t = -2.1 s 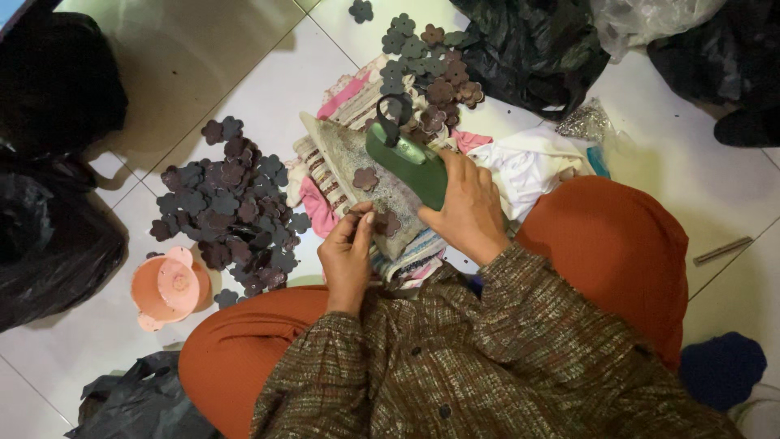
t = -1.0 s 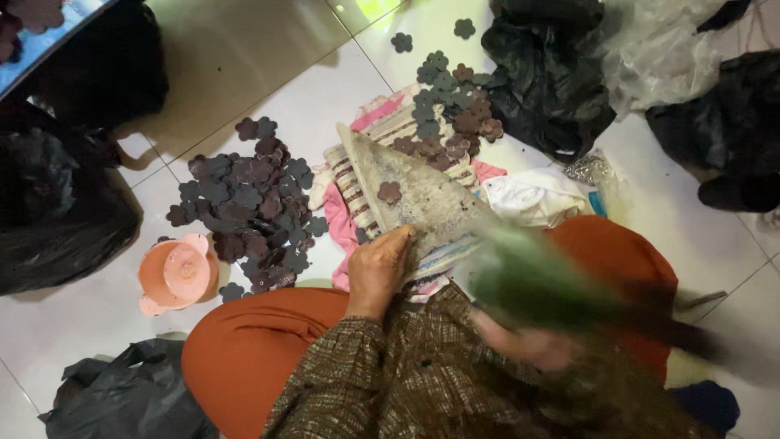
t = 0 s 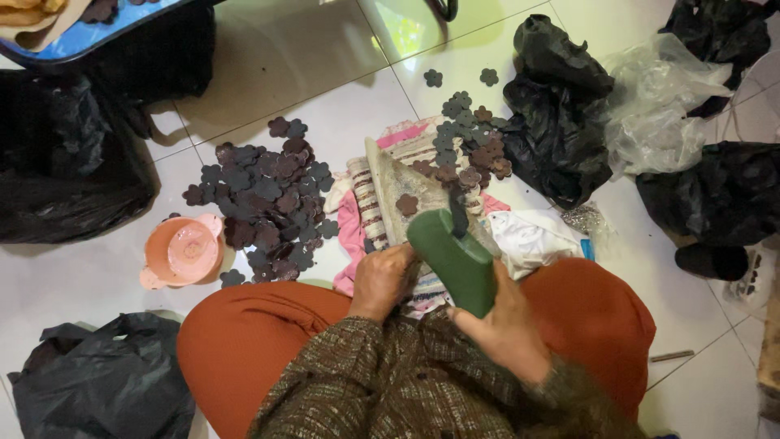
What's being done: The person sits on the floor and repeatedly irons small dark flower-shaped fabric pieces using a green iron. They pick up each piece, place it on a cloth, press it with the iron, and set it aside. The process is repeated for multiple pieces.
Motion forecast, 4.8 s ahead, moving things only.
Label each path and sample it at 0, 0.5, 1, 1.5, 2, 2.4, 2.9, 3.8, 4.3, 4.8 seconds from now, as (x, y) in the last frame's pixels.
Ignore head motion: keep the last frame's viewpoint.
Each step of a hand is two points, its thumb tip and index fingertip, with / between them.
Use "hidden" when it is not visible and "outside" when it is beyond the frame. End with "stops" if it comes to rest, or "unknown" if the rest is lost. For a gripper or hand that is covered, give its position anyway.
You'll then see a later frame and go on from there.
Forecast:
green plastic shoe last (iron-shaped tool): (453, 259) (446, 262) (442, 260) (458, 216) (474, 220) (474, 220) (474, 220) (474, 220) (476, 226) (479, 226)
thin metal hole punch: hidden hidden hidden (417, 242) (421, 251) (360, 222) (348, 216) (389, 228) (401, 234) (405, 234)
dark brown flower cutout: (407, 204) (407, 204) (407, 204) (407, 204) (407, 204) (407, 204) (410, 215) (416, 237) (421, 251) (421, 251)
left hand: (417, 261)/(415, 257) (416, 258)/(418, 248) (414, 258)/(411, 256) (420, 250)/(420, 241) (427, 255)/(426, 248) (364, 222)/(362, 212) (349, 211)/(349, 201) (386, 223)/(384, 215) (409, 238)/(411, 233) (413, 240)/(416, 234)
right hand: (457, 317)/(479, 270) (445, 314)/(476, 250) (452, 317)/(472, 268) (456, 250)/(488, 199) (443, 257)/(444, 241) (456, 251)/(456, 234) (402, 212)/(394, 198) (427, 243)/(423, 226) (496, 229)/(516, 200) (497, 225)/(504, 203)

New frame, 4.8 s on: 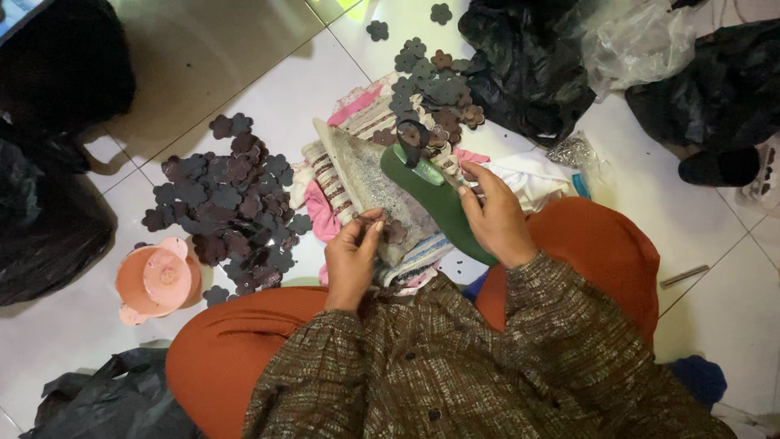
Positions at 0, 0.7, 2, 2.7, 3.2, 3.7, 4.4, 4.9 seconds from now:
green plastic shoe last (iron-shaped tool): (439, 200) (430, 187) (418, 266) (426, 268) (418, 255) (406, 199) (394, 205) (394, 205)
thin metal hole punch: (370, 219) (398, 233) hidden hidden hidden (379, 235) (302, 232) (222, 240)
dark brown flower cutout: (394, 232) hidden hidden hidden hidden (397, 234) (408, 238) hidden
left hand: (380, 224)/(382, 216) (396, 234)/(399, 227) (385, 253)/(388, 243) (390, 251)/(383, 252) (391, 246)/(389, 243) (384, 240)/(385, 229) (319, 228)/(320, 223) (224, 236)/(223, 223)
right hand: (464, 190)/(467, 164) (446, 240)/(467, 170) (448, 328)/(462, 261) (445, 327)/(467, 251) (450, 323)/(470, 240) (417, 240)/(444, 180) (418, 244)/(421, 213) (408, 168)/(417, 134)

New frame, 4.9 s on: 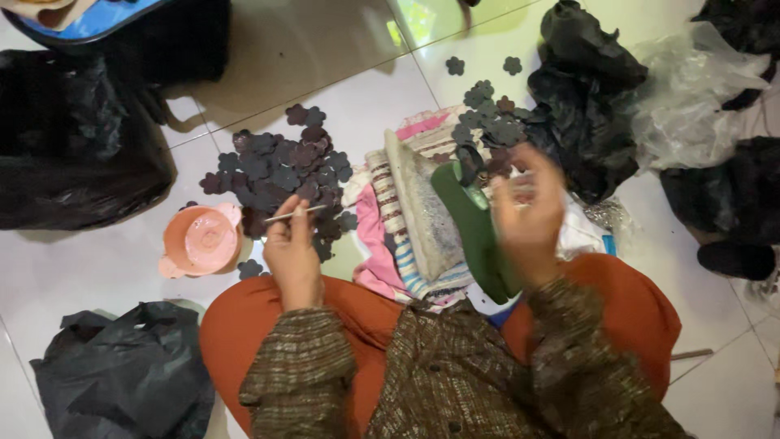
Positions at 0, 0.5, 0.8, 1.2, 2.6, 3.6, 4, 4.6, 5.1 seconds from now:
green plastic shoe last (iron-shaped tool): (473, 229) (473, 229) (473, 229) (473, 229) (482, 208) (496, 260) (485, 265) (482, 257) (481, 206)
thin metal hole punch: (295, 213) (308, 208) (342, 209) (395, 224) (456, 239) hidden hidden hidden (444, 239)
dark flower cutout: hidden hidden (432, 220) (445, 240) hidden hidden hidden hidden (458, 241)
left hand: (300, 210)/(298, 198) (308, 203)/(309, 192) (348, 206)/(352, 198) (404, 223)/(405, 218) (447, 246)/(456, 238) (444, 258)/(442, 254) (440, 255)/(440, 252) (441, 252)/(437, 249) (450, 243)/(451, 237)
right hand: (498, 185)/(515, 157) (386, 242)/(380, 227) (432, 228)/(432, 203) (454, 257)/(451, 229) (476, 262)/(513, 202) (496, 328)/(535, 256) (488, 331)/(525, 263) (487, 318)/(524, 254) (476, 251)/(516, 194)

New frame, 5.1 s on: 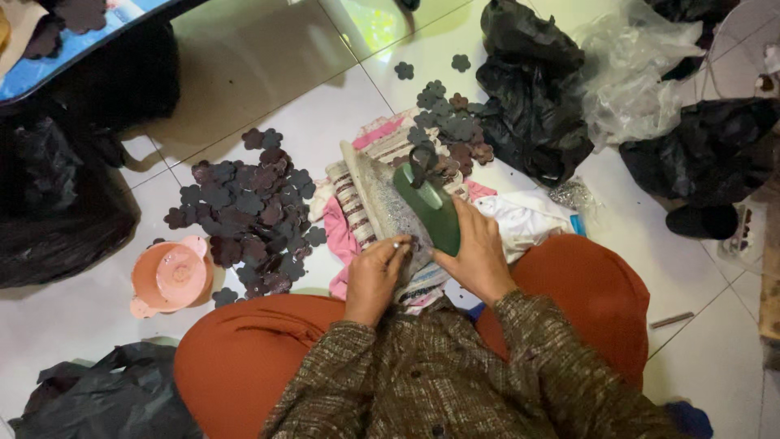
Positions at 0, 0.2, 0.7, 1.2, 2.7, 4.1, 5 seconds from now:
green plastic shoe last (iron-shaped tool): (430, 207) (431, 207) (445, 219) stops
thin metal hole punch: (400, 244) (396, 246) (374, 255) (172, 264) (170, 248) (268, 221) (333, 232)
dark brown flower cutout: hidden hidden hidden hidden (367, 188) (409, 252) (415, 257)
dark brown flower cutout: hidden hidden hidden hidden (377, 190) (386, 205) (386, 205)
left hand: (405, 247)/(406, 241) (405, 247)/(408, 237) (394, 244)/(389, 246) (171, 259)/(171, 248) (164, 242)/(171, 236) (271, 218)/(273, 211) (338, 229)/(339, 220)
right hand: (433, 252)/(461, 191) (440, 245)/(451, 209) (432, 254)/(437, 229) (454, 169)/(480, 132) (365, 188)/(369, 176) (423, 270)/(419, 252) (425, 264)/(417, 237)

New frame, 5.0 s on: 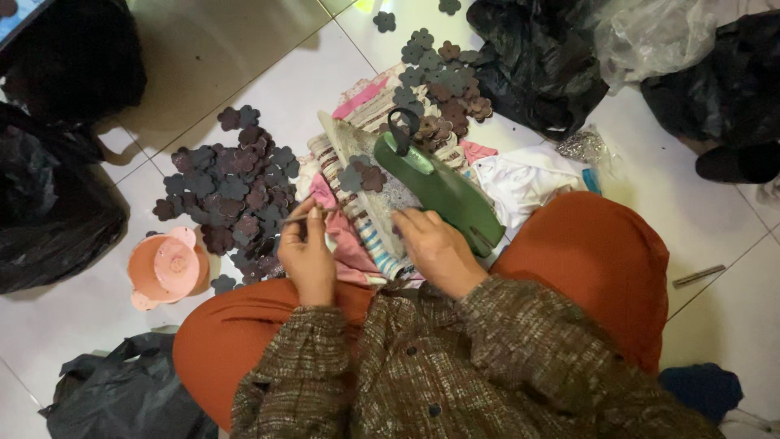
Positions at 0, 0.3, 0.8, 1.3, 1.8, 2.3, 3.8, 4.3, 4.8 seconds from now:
green plastic shoe last (iron-shaped tool): (439, 190) (439, 190) (439, 190) (439, 190) (439, 190) (439, 190) (423, 179) (426, 177) (418, 175)
thin metal hole punch: (310, 216) (320, 221) (328, 219) (325, 219) (219, 238) (224, 229) (373, 213) (382, 216) (401, 215)
dark brown flower cutout: (406, 232) (408, 233) (400, 226) (399, 228) (372, 249) (324, 218) stops
dark brown flower cutout: hidden hidden hidden hidden hidden (345, 175) (399, 217) (399, 217) hidden
left hand: (314, 213)/(316, 203) (332, 217)/(331, 208) (337, 217)/(337, 207) (334, 217)/(334, 206) (221, 234)/(221, 223) (222, 225)/(223, 214) (382, 214)/(385, 209) (392, 217)/(392, 207) (404, 218)/(404, 211)
right hand: (408, 243)/(396, 216) (401, 240)/(398, 225) (423, 226)/(408, 219) (416, 226)/(403, 219) (374, 245)/(367, 240) (336, 199)/(331, 178) (440, 219)/(458, 174) (446, 217)/(462, 171) (434, 227)/(456, 161)

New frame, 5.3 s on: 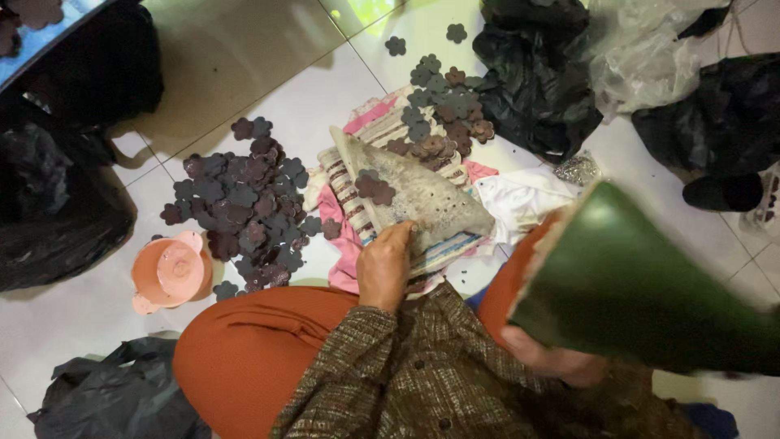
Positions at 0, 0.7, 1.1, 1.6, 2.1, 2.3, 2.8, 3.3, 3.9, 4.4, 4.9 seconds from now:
green plastic shoe last (iron-shaped tool): (634, 293) (426, 252) (619, 316) (595, 273) (497, 240) (473, 252) (418, 199) (428, 202) stops
thin metal hole punch: (413, 227) (412, 226) (411, 225) (410, 224) (412, 223) (410, 224) (381, 231) (387, 239) (284, 232) (297, 222) (333, 219)
dark brown flower cutout: hidden hidden hidden hidden hidden hidden (407, 231) (415, 245) hidden hidden hidden
dark gray flower cutout: (367, 182) (367, 182) (367, 182) (367, 182) (367, 182) (367, 182) (367, 182) (367, 182) (367, 182) (366, 171) (395, 216)
left hand: (402, 238)/(408, 226) (399, 250)/(399, 242) (403, 242)/(408, 224) (403, 238)/(408, 222) (402, 238)/(407, 224) (407, 240)/(404, 235) (392, 233)/(392, 220) (399, 239)/(398, 238) (282, 226)/(276, 211) (296, 215)/(294, 205) (345, 219)/(348, 208)
right hand: (515, 337)/(554, 266) (433, 310)/(458, 238) (495, 350)/(544, 259) (477, 335)/(515, 256) (473, 328)/(484, 275) (451, 315)/(466, 279) (423, 239)/(451, 180) (428, 247)/(430, 223) (462, 180)/(487, 143) (369, 189)/(360, 172) (393, 211)/(383, 199)

